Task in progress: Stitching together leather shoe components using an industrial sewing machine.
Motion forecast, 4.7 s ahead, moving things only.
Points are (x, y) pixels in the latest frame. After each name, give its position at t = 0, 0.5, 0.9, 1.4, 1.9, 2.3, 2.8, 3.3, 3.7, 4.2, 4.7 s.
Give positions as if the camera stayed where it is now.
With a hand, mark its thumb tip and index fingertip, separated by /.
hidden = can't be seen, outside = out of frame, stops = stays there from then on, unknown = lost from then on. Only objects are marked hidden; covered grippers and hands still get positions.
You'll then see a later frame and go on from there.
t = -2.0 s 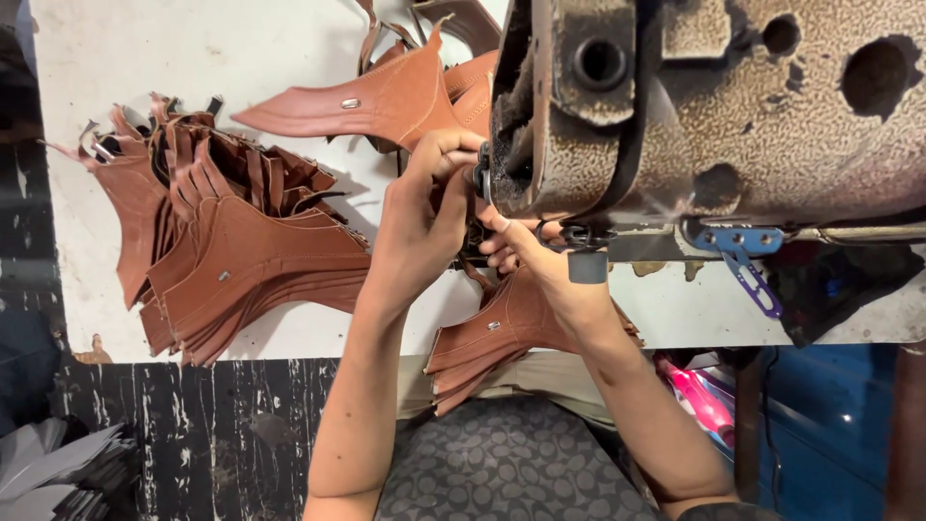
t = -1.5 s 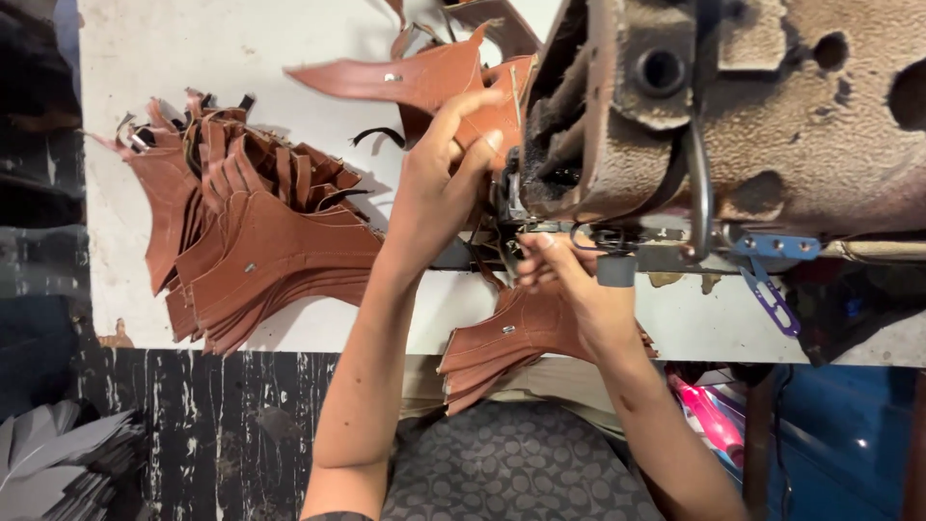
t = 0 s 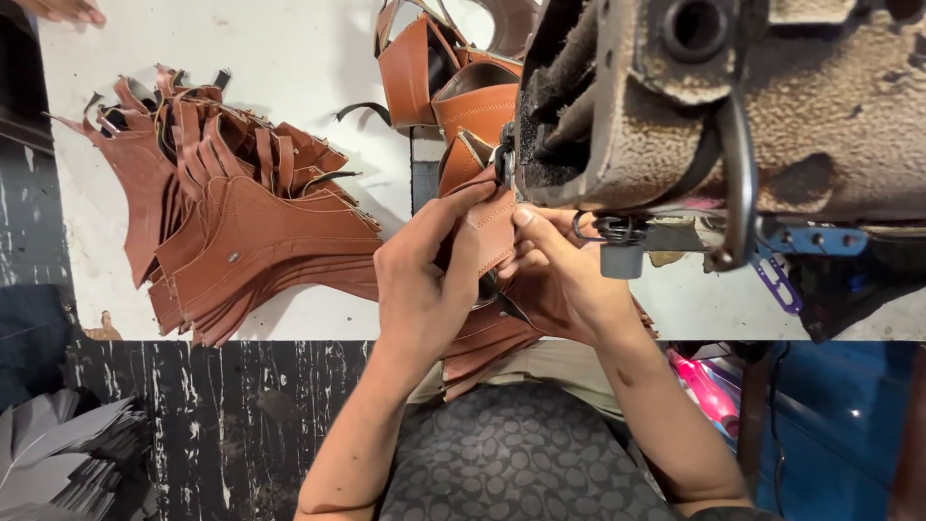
brown leather shoe upper: (475, 210) (499, 172) (523, 115) (486, 74) stops
brown leather shoe upper: (532, 307) (532, 307) (532, 307) (544, 320) (396, 144) (411, 109) (430, 38) (410, 40) (438, 170) (474, 197) (476, 176)
left hand: (467, 221)/(483, 184) (493, 181)/(504, 146) (501, 138)/(506, 100) (599, 406)/(582, 360) (503, 204)/(495, 153) (499, 185)/(502, 132) (511, 104)/(516, 58) (302, 89)/(286, 23) (455, 342)/(478, 283) (492, 225)/(509, 193) (496, 187)/(497, 167)
right hand: (528, 214)/(510, 219) (537, 209)/(519, 214) (583, 331)/(603, 266) (617, 375)/(605, 337) (537, 209)/(526, 203) (535, 201)/(534, 180) (545, 196)/(531, 192) (573, 232)/(558, 227) (518, 328)/(533, 268) (534, 247)/(518, 261) (533, 202)/(515, 211)

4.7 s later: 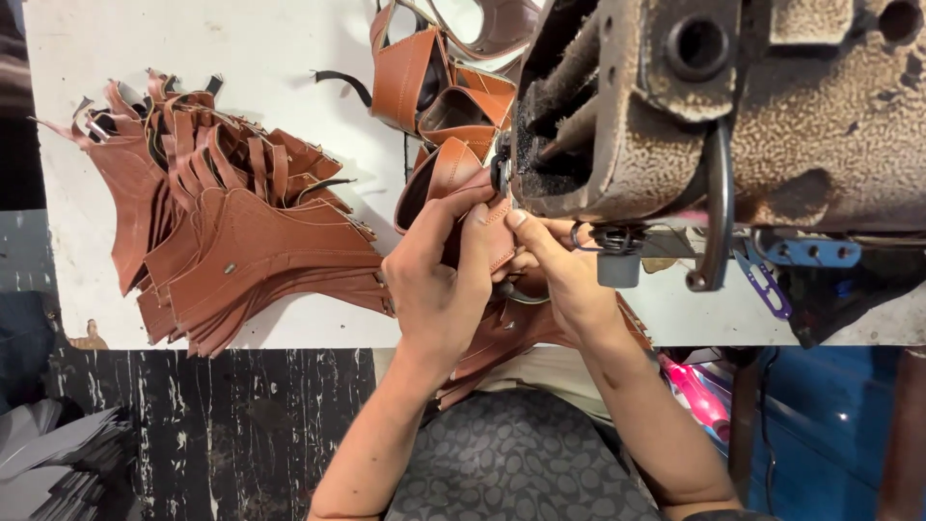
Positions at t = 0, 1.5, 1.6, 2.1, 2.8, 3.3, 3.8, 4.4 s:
brown leather shoe upper: (463, 195) (469, 80) stops
brown leather shoe upper: (532, 318) (469, 396) (387, 304) (398, 155) (409, 106) outside (408, 41) (444, 203)
left hand: (482, 207)/(483, 188) (548, 388)/(533, 345) (501, 312)/(481, 268) (487, 226)/(474, 180) (477, 193)/(476, 154) (494, 97)/(500, 66) (290, 55)/outside (493, 245)/(481, 232)
right hand: (520, 219)/(502, 228) (546, 349)/(541, 352) (542, 289)/(522, 290) (520, 233)/(505, 238) (516, 215)/(504, 212) (531, 207)/(511, 203) (565, 242)/(544, 241) (514, 259)/(501, 259)

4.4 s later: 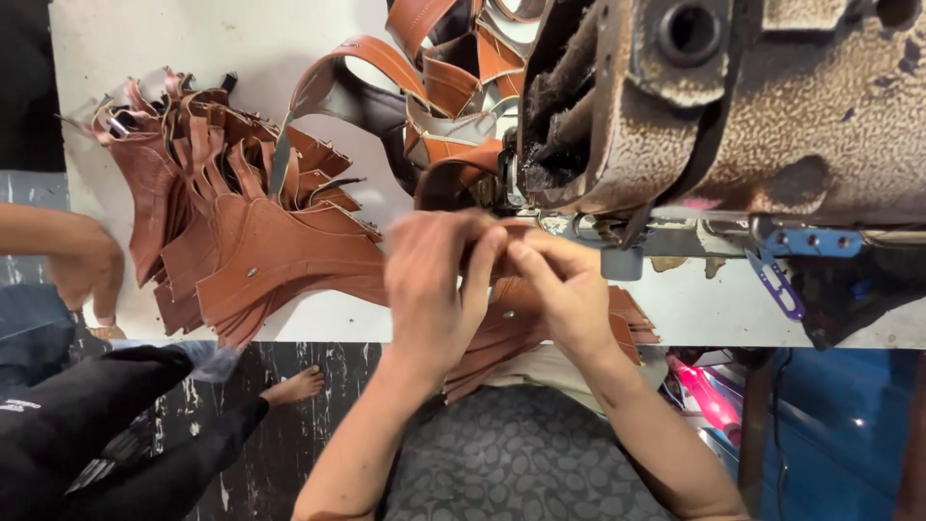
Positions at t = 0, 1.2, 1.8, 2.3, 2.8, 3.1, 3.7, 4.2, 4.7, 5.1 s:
brown leather shoe upper: (449, 195) (482, 225) (488, 179) (478, 155) (453, 38) stops
brown leather shoe upper: (530, 311) (530, 311) (530, 311) (530, 311) (434, 340) (405, 174) (422, 89) (429, 52) (434, 107) (458, 166)
left hand: (495, 237)/(484, 224) (487, 205)/(490, 198) (495, 166)/(502, 155) (482, 159)/(480, 138) (526, 348)/(500, 306) (491, 230)/(488, 192) (491, 165)/(495, 132) (443, 106)/(441, 83) (368, 189)/(372, 176) (506, 238)/(486, 225)
right hand: (517, 254)/(504, 254) (525, 220)/(512, 208) (530, 215)/(512, 214) (579, 342)/(588, 287) (535, 333)/(532, 335) (532, 234)/(518, 234) (526, 206)/(514, 209) (559, 226)/(536, 233) (547, 285)/(542, 260) (520, 250)/(510, 231)

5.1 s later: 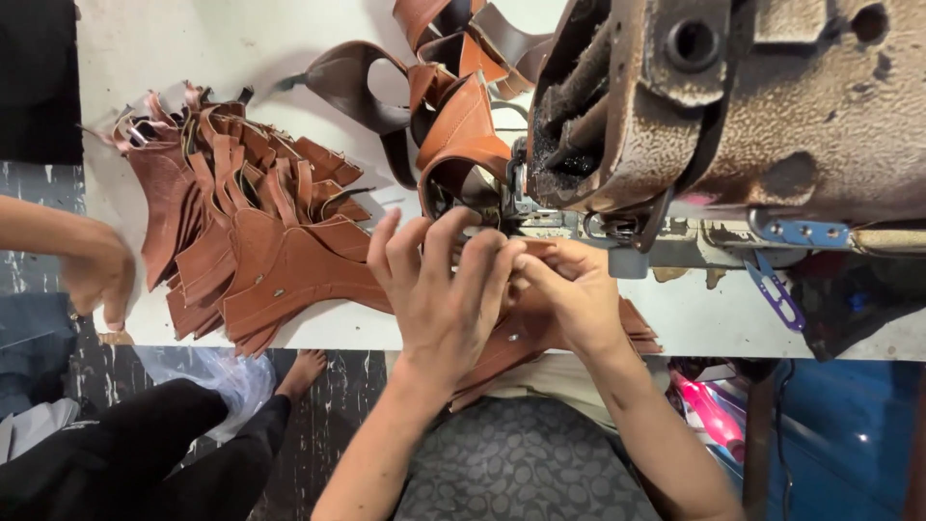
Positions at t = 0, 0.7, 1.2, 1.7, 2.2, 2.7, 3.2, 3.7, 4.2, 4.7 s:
brown leather shoe upper: (463, 58) (463, 58) (463, 58) (463, 58) (463, 58) outside outside stops
brown leather shoe upper: (463, 181) (474, 197) (478, 189) (473, 150) (451, 166) (473, 146) (492, 95) stops
brown leather shoe upper: (538, 326) (538, 326) (538, 326) (538, 326) (538, 326) (526, 282) (544, 297) (519, 328) (405, 173) (419, 145)
small stack of brown leather uppers: (530, 340) (530, 340) (530, 340) (530, 340) (530, 340) (517, 314) (544, 316) (531, 318) stops
left hand: (509, 250)/(491, 237) (487, 230)/(497, 201) (484, 216)/(495, 193) (489, 182)/(502, 149) (466, 233)/(388, 190) (502, 177)/(498, 140) (516, 357)/(515, 279) (537, 412)/(508, 360) (503, 237)/(492, 188) (501, 218)/(498, 180)
right hand: (521, 262)/(512, 244) (534, 229)/(517, 231) (531, 222)/(518, 224) (538, 218)/(519, 218) (549, 365)/(563, 285) (552, 330)/(580, 268) (570, 348)/(588, 282) (583, 345)/(587, 337) (534, 240)/(520, 234) (526, 230)/(518, 216)

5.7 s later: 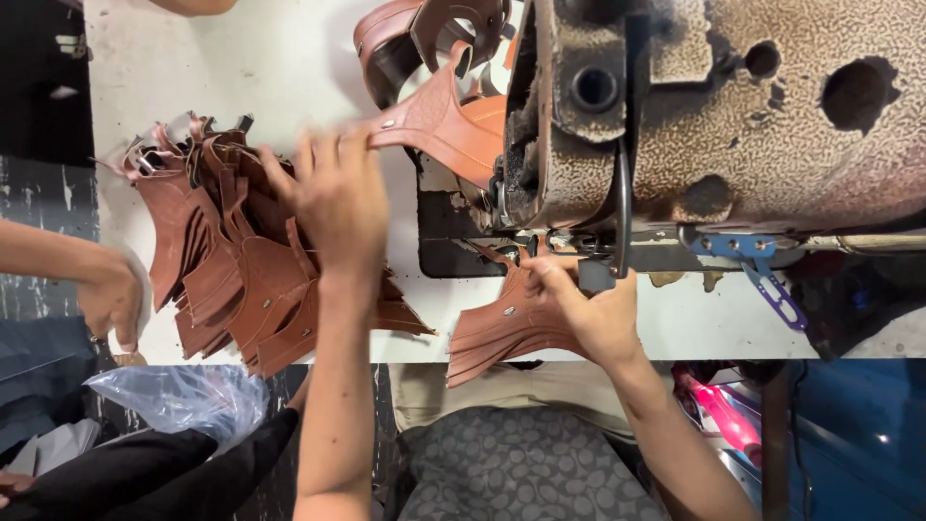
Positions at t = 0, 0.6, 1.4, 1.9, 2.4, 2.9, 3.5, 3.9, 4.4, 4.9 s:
brown leather shoe upper: (434, 123) (472, 226) (480, 201) (459, 183) stops
brown leather shoe upper: (532, 307) (532, 307) (532, 307) (532, 307) (532, 307) (519, 336) (400, 214) (399, 182) (417, 144) (418, 131)
large pile of brown leather uppers: (249, 253) (249, 253) (249, 253) (249, 253) (222, 250) (232, 231) stops
left hand: (359, 145)/(358, 119) (474, 256)/(483, 236) (473, 219)/(485, 204) (434, 219)/(421, 183) (373, 299)/(288, 262) (443, 386)/(395, 363) (479, 269)/(475, 222) (470, 252)/(472, 215) (484, 208)/(488, 182) (450, 172)/(437, 130)
right hand: (544, 268)/(533, 263) (523, 252)/(502, 253) (517, 236)/(501, 248) (536, 322)/(543, 283) (550, 357)/(547, 309) (572, 351)/(566, 341) (521, 265)/(506, 268) (506, 263)/(499, 254) (513, 245)/(501, 241) (542, 249)/(522, 253)

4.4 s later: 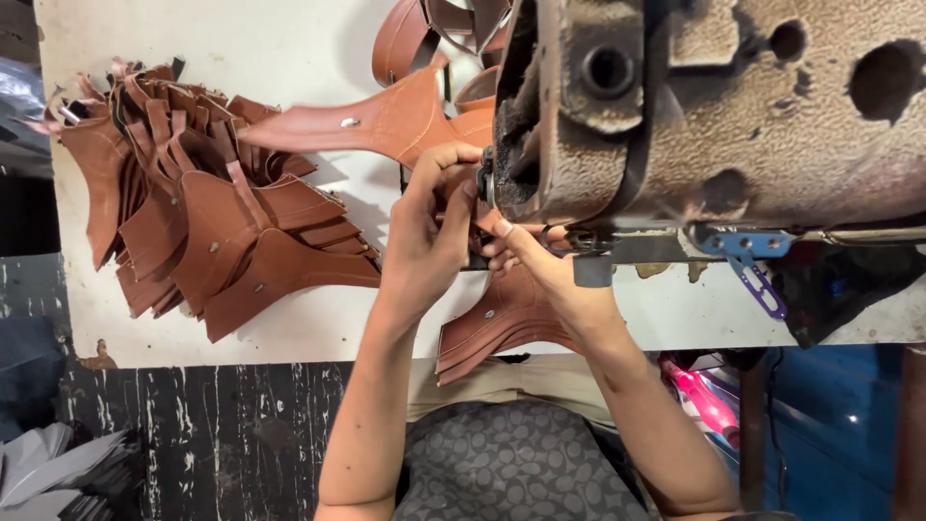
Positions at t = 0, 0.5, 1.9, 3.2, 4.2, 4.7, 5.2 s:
brown leather shoe upper: (402, 119) (403, 105) (458, 189) (472, 81) (472, 81) (472, 81) hidden
brown leather shoe upper: (518, 304) (518, 304) (518, 304) (392, 285) (398, 117) (409, 84) (415, 126)
left hand: (474, 187)/(479, 159) (438, 148)/(423, 103) (460, 215)/(469, 198) (492, 302)/(475, 259) (473, 179)/(474, 153) (477, 137)/(478, 111) (343, 134)/(322, 72)
right hand: (504, 227)/(491, 222) (533, 231)/(512, 235) (501, 227)/(487, 231) (521, 279)/(514, 290) (504, 220)/(488, 213) (542, 223)/(520, 233) (546, 243)/(529, 245)

